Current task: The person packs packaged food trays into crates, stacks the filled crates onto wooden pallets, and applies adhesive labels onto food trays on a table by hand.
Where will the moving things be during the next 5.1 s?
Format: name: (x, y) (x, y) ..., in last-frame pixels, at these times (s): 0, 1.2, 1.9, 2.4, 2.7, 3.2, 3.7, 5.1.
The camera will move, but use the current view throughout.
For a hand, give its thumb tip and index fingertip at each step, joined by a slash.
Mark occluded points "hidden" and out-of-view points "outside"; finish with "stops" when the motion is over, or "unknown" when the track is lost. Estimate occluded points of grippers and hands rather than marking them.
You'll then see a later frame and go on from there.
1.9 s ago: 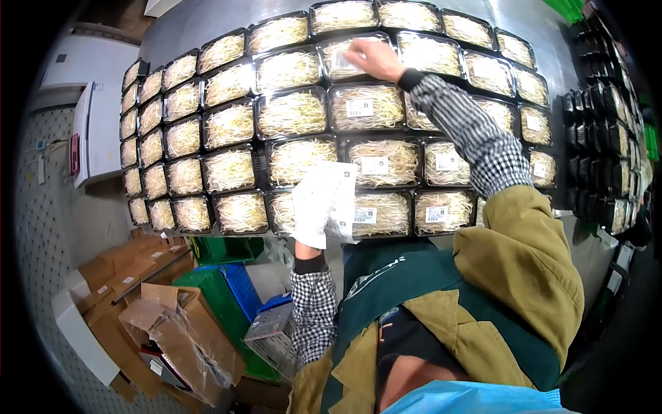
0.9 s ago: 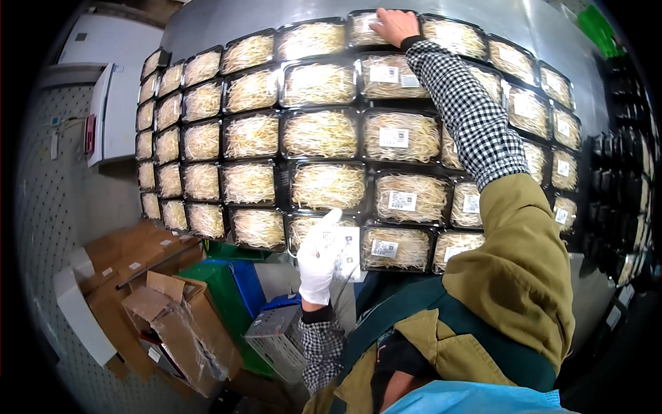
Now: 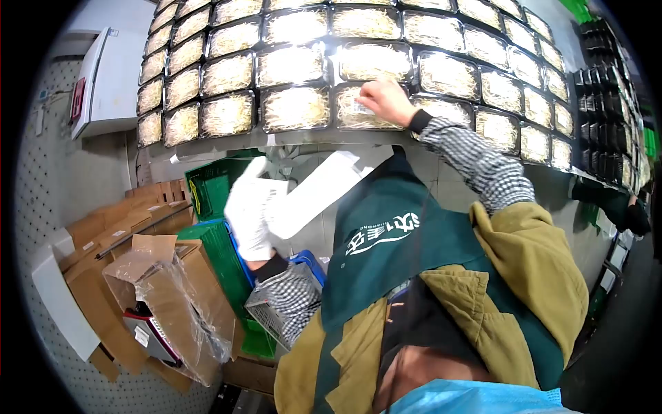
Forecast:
strip of white adhesive labels: (308, 195) (306, 109) (305, 75) (274, 60) (301, 51) (283, 45) (288, 75) (209, 145)
left hand: (269, 184)/(262, 166) (292, 95)/(293, 90) (290, 59)/(292, 61) (265, 47)/(264, 38) (289, 35)/(289, 31) (273, 34)/(273, 29) (278, 65)/(280, 68) (202, 132)/(205, 123)
right hand: (360, 102)/(367, 96) (315, 90)/(314, 95) (323, 35)/(321, 37) outside (316, 0)/(315, 15) outside (290, 49)/(289, 52) (274, 57)/(278, 44)

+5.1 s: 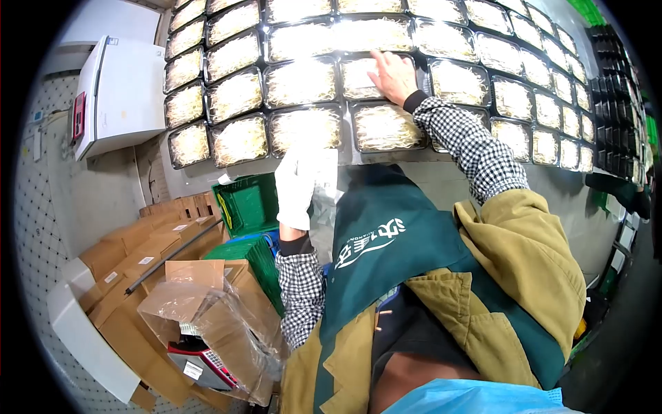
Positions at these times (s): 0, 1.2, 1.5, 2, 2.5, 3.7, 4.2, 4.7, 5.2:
strip of white adhesive labels: (325, 174) (349, 97) (328, 81) (345, 69) (318, 81) (257, 202) (262, 176) (257, 129) (247, 112)
left hand: (314, 157)/(312, 146) (345, 78)/(346, 76) (317, 60)/(315, 58) (342, 50)/(339, 49) (302, 62)/(302, 61) (247, 186)/(253, 182) (256, 159)/(261, 153) (250, 125)/(249, 118) (236, 93)/(243, 85)
right hand: (371, 70)/(376, 56) (364, 6)/(366, 8) outside outside (335, 1)/outside (279, 119)/(283, 123) (278, 78)/(290, 78) (257, 106)/(259, 107) (286, 29)/(290, 18)

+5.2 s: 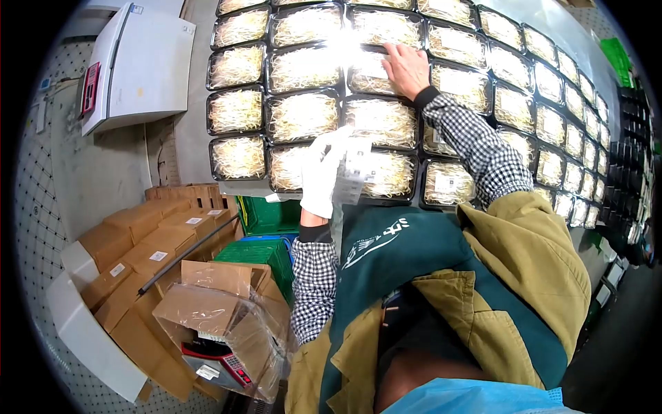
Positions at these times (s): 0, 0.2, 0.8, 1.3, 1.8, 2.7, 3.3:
strip of white adhesive labels: (354, 169) (360, 150) (350, 132) (360, 129) (336, 139) (272, 266) (284, 231)
white adhesive label: hidden hidden hidden (361, 2) outside hidden hidden
left hand: (344, 143)/(348, 131) (343, 121)/(342, 122) (345, 95)/(343, 84) (360, 96)/(359, 96) (325, 113)/(324, 105) (265, 255)/(266, 245) (271, 217)/(275, 208)
right hand: (383, 61)/(389, 50) (366, 112)/(361, 115) (388, 21)/(394, 12) (371, 1)/(376, 8) (377, 3)/outside (290, 174)/(301, 158) (279, 124)/(292, 114)

